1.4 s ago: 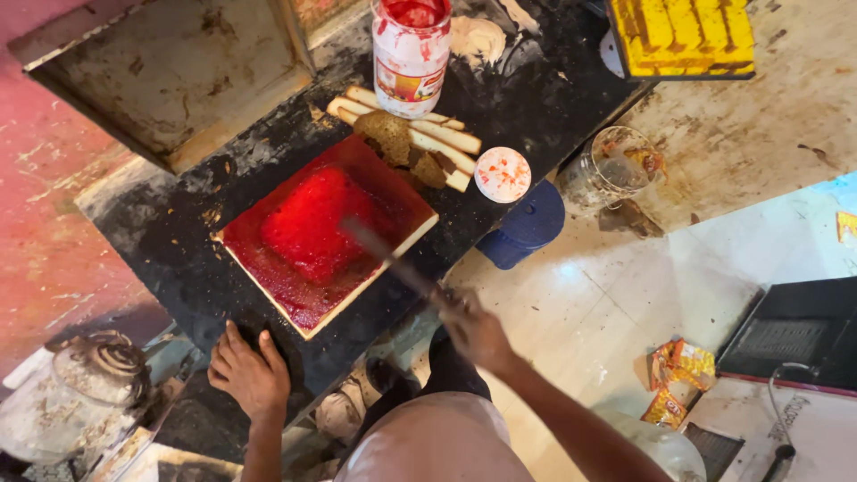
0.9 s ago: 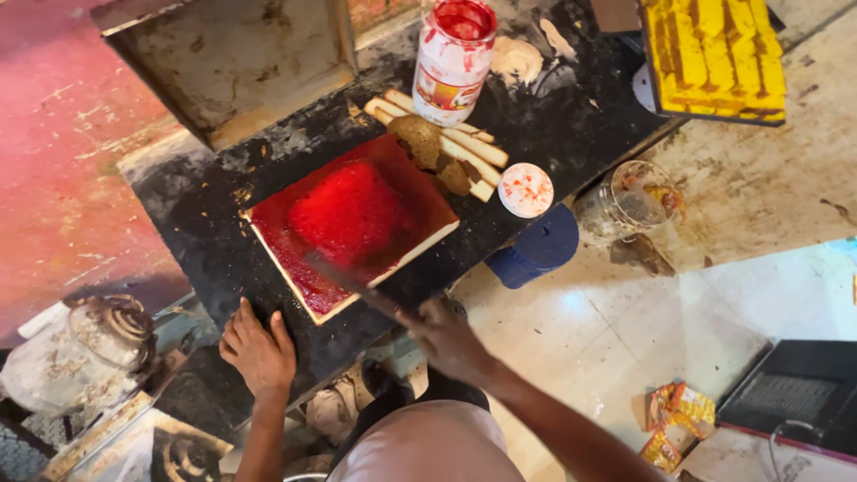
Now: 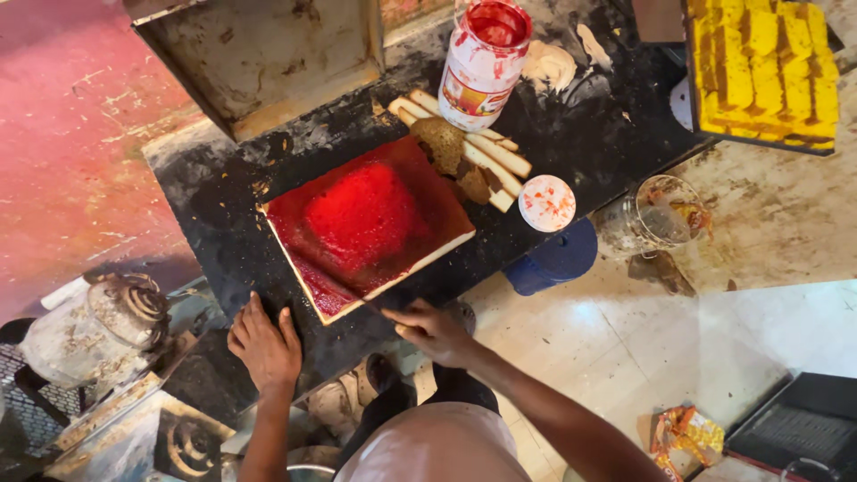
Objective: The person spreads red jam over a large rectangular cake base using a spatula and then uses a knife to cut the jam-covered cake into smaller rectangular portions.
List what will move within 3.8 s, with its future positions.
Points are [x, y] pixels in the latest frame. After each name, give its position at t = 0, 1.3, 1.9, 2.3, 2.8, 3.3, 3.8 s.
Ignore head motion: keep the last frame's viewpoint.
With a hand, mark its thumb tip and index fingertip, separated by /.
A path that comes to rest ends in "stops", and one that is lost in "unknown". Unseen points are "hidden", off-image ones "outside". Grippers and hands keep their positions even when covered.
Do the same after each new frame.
long knife with wooden handle: [375, 307] [530, 211] [427, 226] [350, 283] [490, 187] [537, 154] [415, 227]
right hand: [397, 331]/[383, 309] [554, 255]/[546, 226] [429, 246]/[427, 222] [364, 310]/[357, 284] [503, 195]/[489, 191] [535, 185]/[531, 148] [415, 237]/[405, 212]

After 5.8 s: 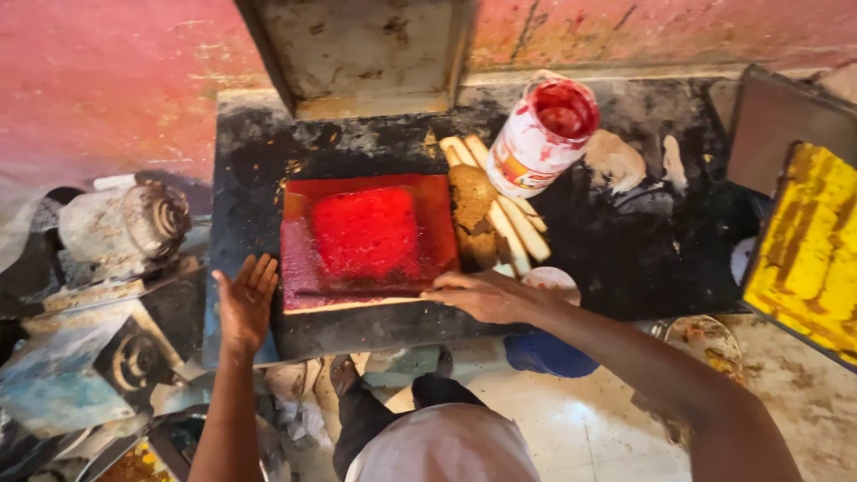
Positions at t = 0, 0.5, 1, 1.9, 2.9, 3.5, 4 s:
long knife with wooden handle: [422, 292] [594, 210] [471, 240] [545, 153] [668, 325] [507, 309] [473, 308]
left hand: [212, 272]/[254, 256] [224, 239]/[266, 233] [210, 233]/[268, 235] [189, 264]/[260, 252] [559, 185]/[580, 141] [472, 195]/[481, 153] [282, 252]/[272, 219]
right hand: [462, 305]/[426, 295] [605, 258]/[601, 224] [508, 283]/[486, 244] [492, 175]/[486, 176] [660, 351]/[658, 309] [496, 298]/[496, 275] [467, 298]/[468, 274]

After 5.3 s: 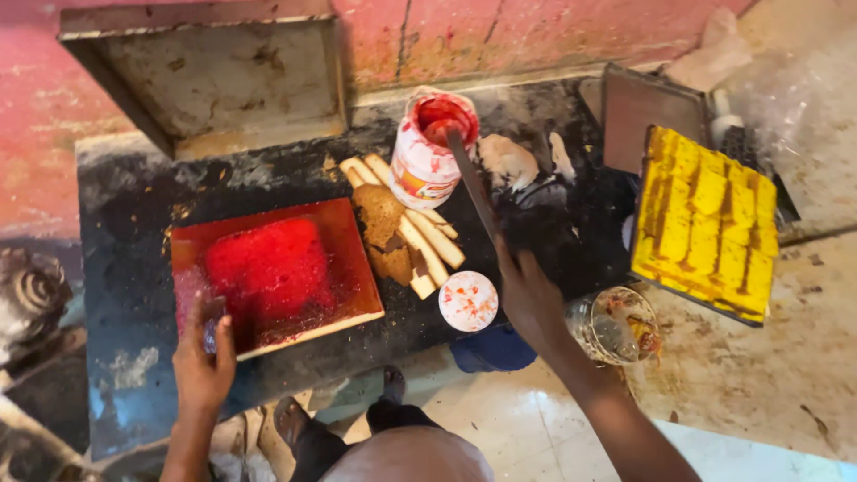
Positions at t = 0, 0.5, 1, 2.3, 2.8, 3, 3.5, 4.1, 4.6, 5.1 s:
long knife with wooden handle: [497, 241] [332, 311] [395, 272] [198, 278] [256, 430] [276, 397] [471, 225] [464, 166] [420, 308] [310, 316]
left hand: [226, 318]/[196, 289] [75, 420]/[82, 381] outside/[48, 458] [54, 376]/[60, 346] [38, 355]/[48, 323] [37, 348]/[50, 316] [129, 312]/[130, 278] [269, 281]/[247, 242] [223, 345]/[142, 318] [245, 355]/[177, 307]
right hand: [508, 276]/[499, 237] [362, 318]/[316, 315] [410, 278]/[370, 285] [203, 292]/[196, 269] [265, 459]/[248, 406] [293, 434]/[282, 384] [474, 253]/[479, 221] [466, 166]/[462, 180] [441, 333]/[422, 320] [317, 355]/[319, 299]

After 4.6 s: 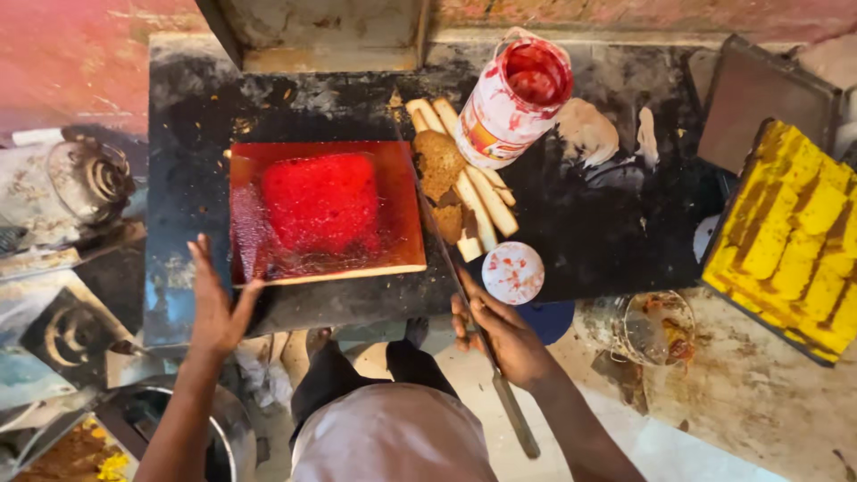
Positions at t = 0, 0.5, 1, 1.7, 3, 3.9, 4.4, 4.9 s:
long knife with wooden handle: [457, 284] [345, 273] [320, 252] [315, 245] [376, 427] [367, 248] [363, 250] [358, 240]
left hand: [258, 286]/[185, 249] [276, 298]/[216, 242] [272, 295]/[213, 237] [271, 296]/[214, 240] [265, 312]/[209, 262] [277, 275]/[356, 286] [279, 271]/[356, 284] [278, 268]/[347, 281]
right hand: [475, 313]/[457, 297] [346, 311]/[356, 258] [324, 296]/[328, 240] [322, 295]/[324, 242] [383, 456]/[386, 407] [365, 280]/[376, 226] stops

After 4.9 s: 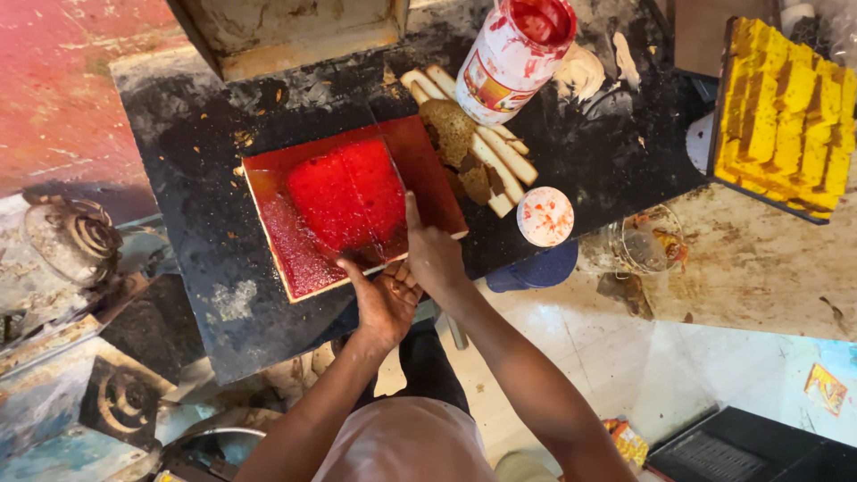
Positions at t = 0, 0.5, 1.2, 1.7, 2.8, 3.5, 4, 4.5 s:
long knife with wooden handle: [412, 214] [443, 273] [474, 383] [326, 251] [340, 277] [377, 345] [524, 343] [531, 268]
narrow cake strip with red jam: hidden hidden hidden hidden [287, 222] [288, 226] [276, 231] [267, 231]
left hand: [338, 260]/[409, 258] [340, 261]/[407, 258] [373, 324]/[355, 293] [327, 292]/[266, 247] [332, 292]/[268, 242] [331, 296]/[268, 247] [293, 308]/[223, 267] [298, 279]/[218, 281]
right hand: [425, 257]/[425, 201] [442, 300]/[439, 244] [471, 412]/[477, 367] [329, 290]/[333, 232] [349, 318]/[346, 262] [395, 399]/[388, 354] [527, 394]/[538, 360] [544, 315]/[552, 276]

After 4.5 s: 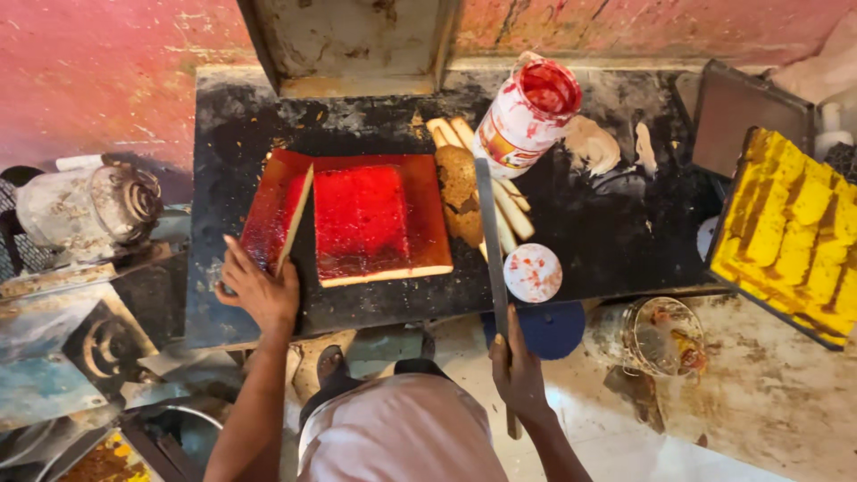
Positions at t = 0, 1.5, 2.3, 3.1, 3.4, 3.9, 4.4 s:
long knife with wooden handle: [499, 297] [500, 210] stops
rectangular cake with red jam: [380, 218] [348, 211] [327, 213] [327, 213] [334, 217] stops
narrow cake strip with red jam: [276, 212] [286, 184] [322, 149] [322, 149] [327, 152] [329, 148] [328, 144]
left hand: [291, 259]/[222, 239] [274, 128]/[269, 119] [299, 304]/[247, 227] [192, 168]/[203, 164] [223, 108]/[231, 105] [219, 117]/[232, 111] [218, 128]/[230, 121]
right hand: [500, 342]/[514, 306] [419, 259]/[440, 243] [404, 303]/[440, 255] [398, 153]/[417, 135] [394, 111]/[393, 112] [404, 121]/[401, 116] [398, 120]/[394, 120]

